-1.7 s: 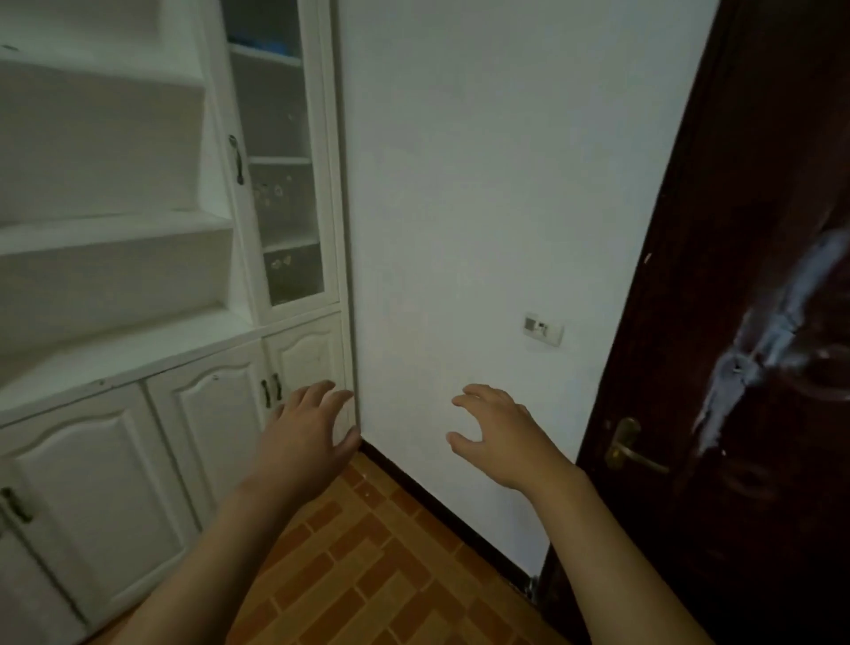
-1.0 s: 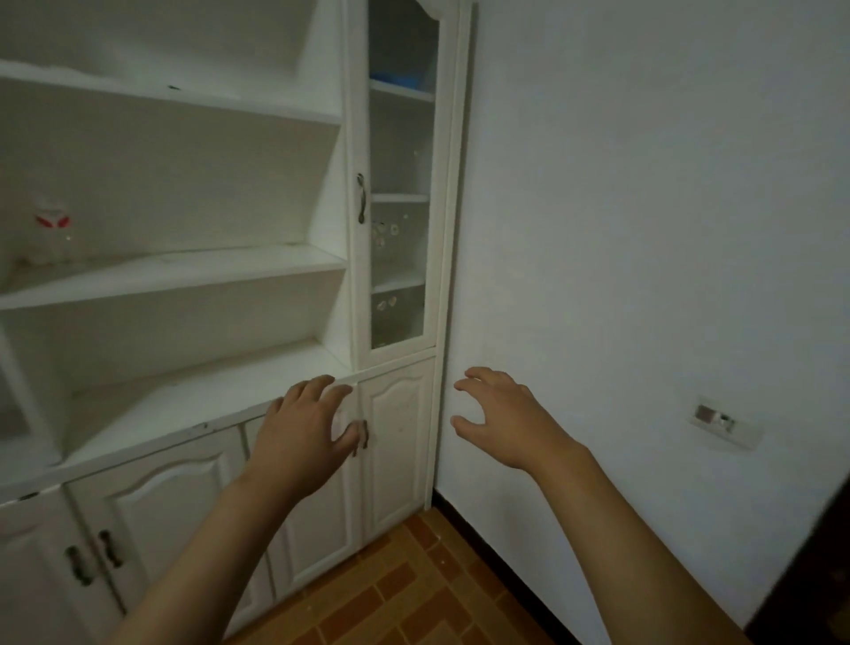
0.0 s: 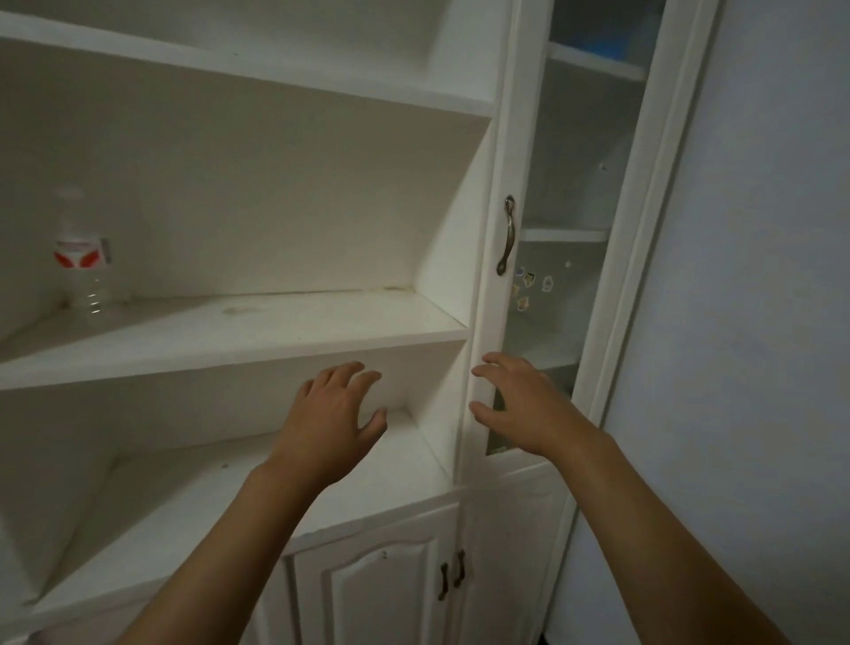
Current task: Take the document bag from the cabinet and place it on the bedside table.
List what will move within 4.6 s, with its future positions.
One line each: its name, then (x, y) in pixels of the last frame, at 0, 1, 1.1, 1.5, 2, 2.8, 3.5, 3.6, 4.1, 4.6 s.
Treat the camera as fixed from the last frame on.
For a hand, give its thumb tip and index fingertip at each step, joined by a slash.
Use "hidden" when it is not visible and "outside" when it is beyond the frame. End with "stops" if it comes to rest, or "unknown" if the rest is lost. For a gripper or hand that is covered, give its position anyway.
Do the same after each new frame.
white glass-paneled cabinet door: (568, 219) (568, 219) (566, 214) (565, 214) (566, 216) (567, 221) (617, 232) (628, 230) (658, 230) (700, 242)
left hand: (384, 408)/(377, 371) (482, 302)/(474, 269) (484, 304)/(474, 270) (483, 312)/(474, 273) (483, 311)/(475, 270) (483, 308)/(481, 275) (568, 329)/(575, 284) (579, 333)/(587, 288) (638, 331)/(648, 297) (711, 350)/(727, 305)
right hand: (472, 400)/(473, 364) (498, 277)/(500, 244) (499, 276)/(501, 246) (498, 273)/(505, 249) (495, 273)/(506, 246) (503, 275)/(512, 250) (589, 293)/(604, 253) (594, 290)/(608, 243) (653, 302)/(666, 256) (741, 336)/(762, 287)

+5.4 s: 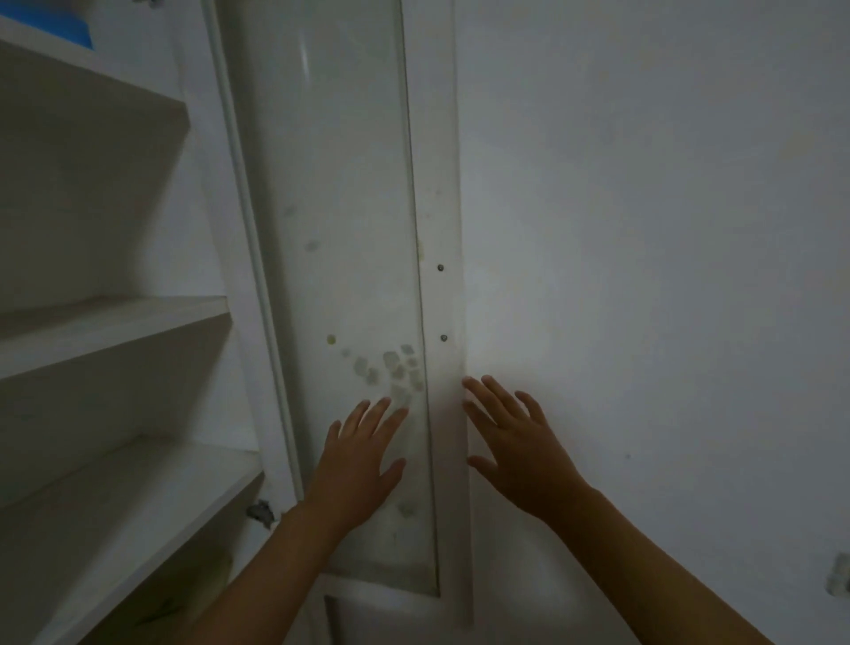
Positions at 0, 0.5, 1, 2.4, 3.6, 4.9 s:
pale yellow document bag: (173, 605) (173, 605) (173, 605) outside outside outside
left hand: (404, 456)/(400, 407) (298, 561)/(296, 510) outside outside outside outside
right hand: (467, 457)/(469, 401) (380, 547)/(379, 491) (238, 636)/(250, 579) outside outside/(254, 634) outside

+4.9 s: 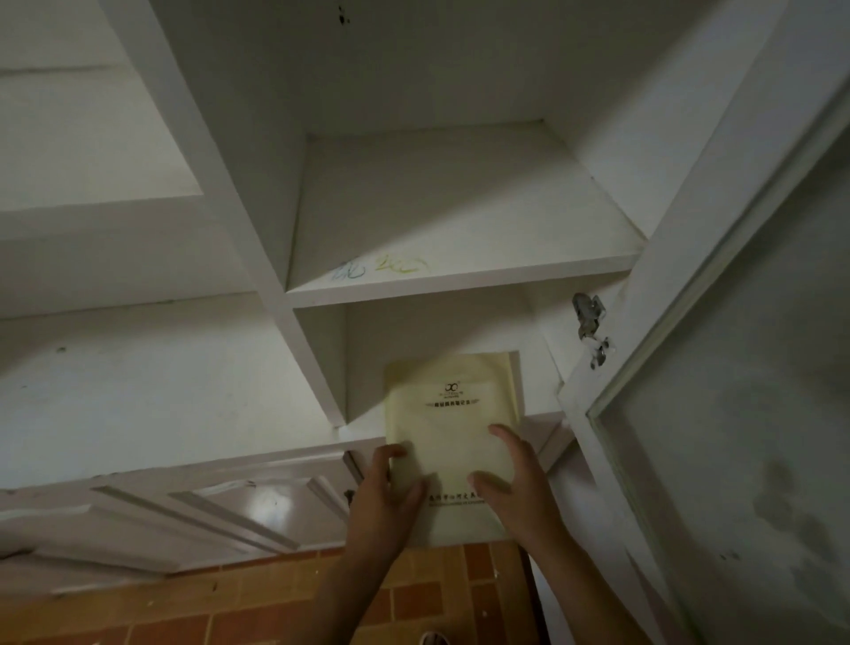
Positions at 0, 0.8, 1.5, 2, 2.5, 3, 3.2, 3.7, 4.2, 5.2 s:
pale yellow document bag: (453, 446) (310, 600) hidden hidden hidden hidden hidden hidden hidden hidden
left hand: (427, 478)/(405, 453) outside/(250, 623) unknown
right hand: (473, 476)/(489, 429) (350, 626)/(356, 544) unknown

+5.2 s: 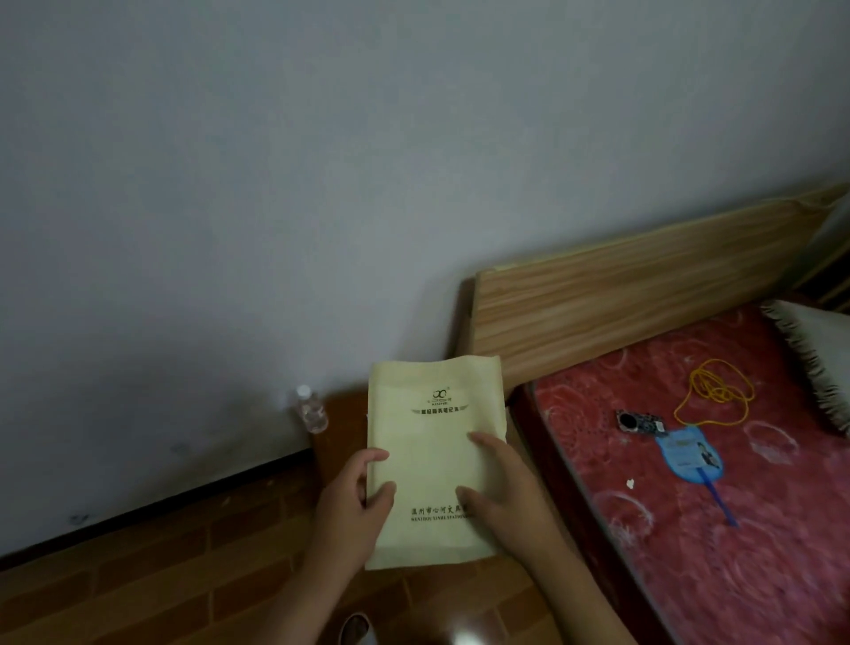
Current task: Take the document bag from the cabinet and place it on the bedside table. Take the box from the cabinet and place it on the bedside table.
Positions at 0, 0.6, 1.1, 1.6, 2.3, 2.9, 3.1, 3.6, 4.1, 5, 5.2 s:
pale yellow document bag: (437, 459) (406, 458) (416, 467) (424, 464) (419, 462) (419, 462) (419, 462) (419, 462) (419, 462) hidden hidden
left hand: (394, 487)/(391, 459) (383, 494)/(380, 462) (400, 495)/(397, 471) (415, 503)/(407, 479) (421, 514)/(418, 481) (425, 497)/(415, 468) (424, 480)/(413, 448) (406, 414)/(382, 381) (196, 467)/(155, 429) unknown
right hand: (461, 495)/(470, 437) (433, 472)/(424, 425) (447, 473)/(434, 439) (451, 485)/(436, 451) (446, 492)/(431, 461) (444, 479)/(433, 444) (451, 460)/(444, 427) (460, 396)/(450, 359) (298, 399)/(280, 349) unknown

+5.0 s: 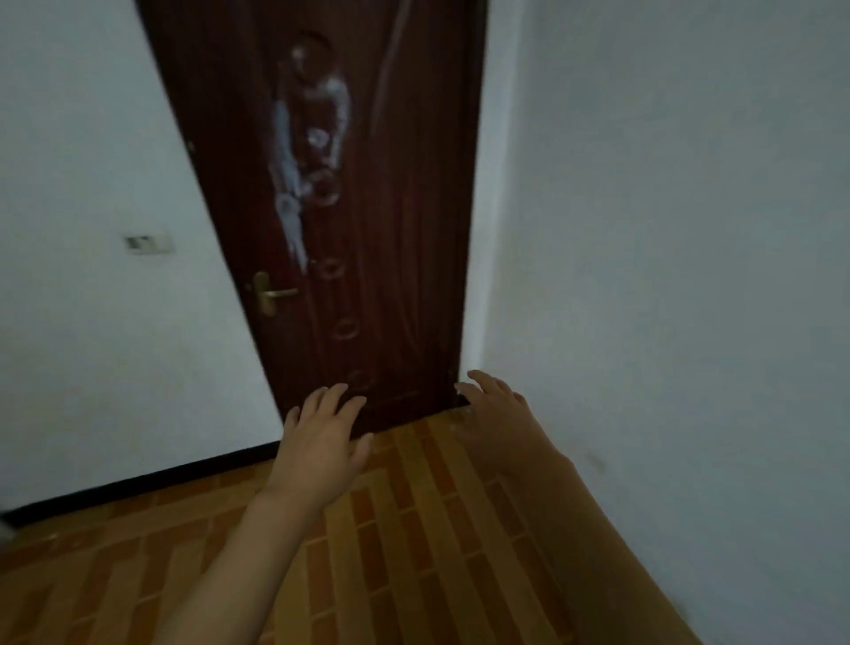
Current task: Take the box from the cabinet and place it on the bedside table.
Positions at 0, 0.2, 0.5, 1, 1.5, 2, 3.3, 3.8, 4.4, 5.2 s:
left hand: (372, 430)/(363, 395) (310, 409)/(299, 380) (280, 364)/(265, 342) (185, 354)/(159, 338) outside outside outside outside outside outside
right hand: (454, 414)/(456, 378) (386, 385)/(387, 349) (349, 343)/(345, 316) (269, 314)/(257, 290) (89, 324)/(77, 299) outside outside outside outside outside

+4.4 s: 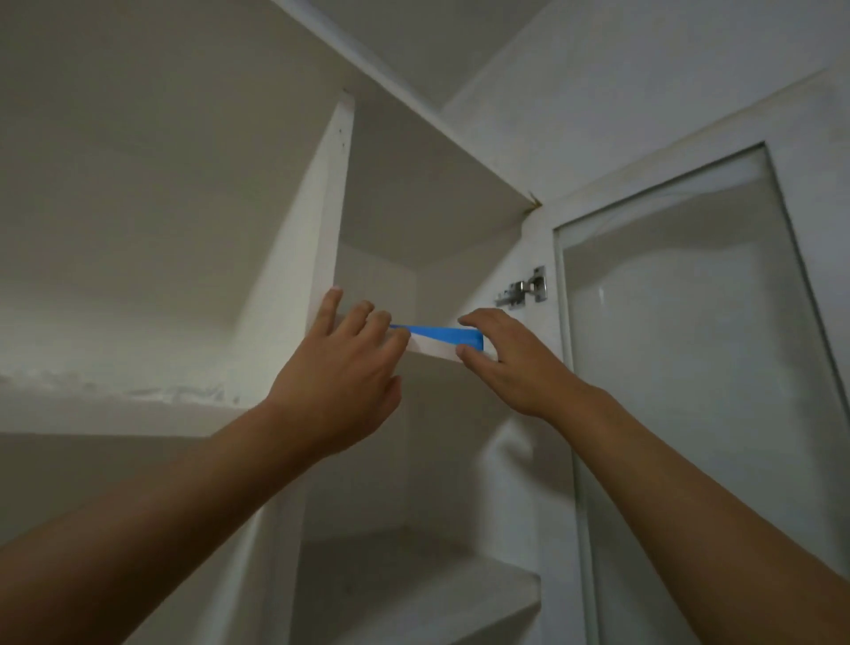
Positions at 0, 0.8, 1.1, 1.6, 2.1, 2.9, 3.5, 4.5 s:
blue and white Anker box: (442, 336) (428, 328) (419, 329) (415, 321) (433, 319) (537, 369) outside hidden
left hand: (395, 378)/(393, 333) (391, 379)/(387, 338) (389, 378)/(386, 338) (388, 378)/(387, 338) (387, 382)/(386, 341) (416, 395)/(405, 352) outside unknown
right hand: (461, 347)/(460, 321) (448, 322)/(453, 331) (428, 322)/(437, 324) (431, 325)/(451, 344) (450, 328)/(449, 321) (569, 398)/(572, 346) outside unknown

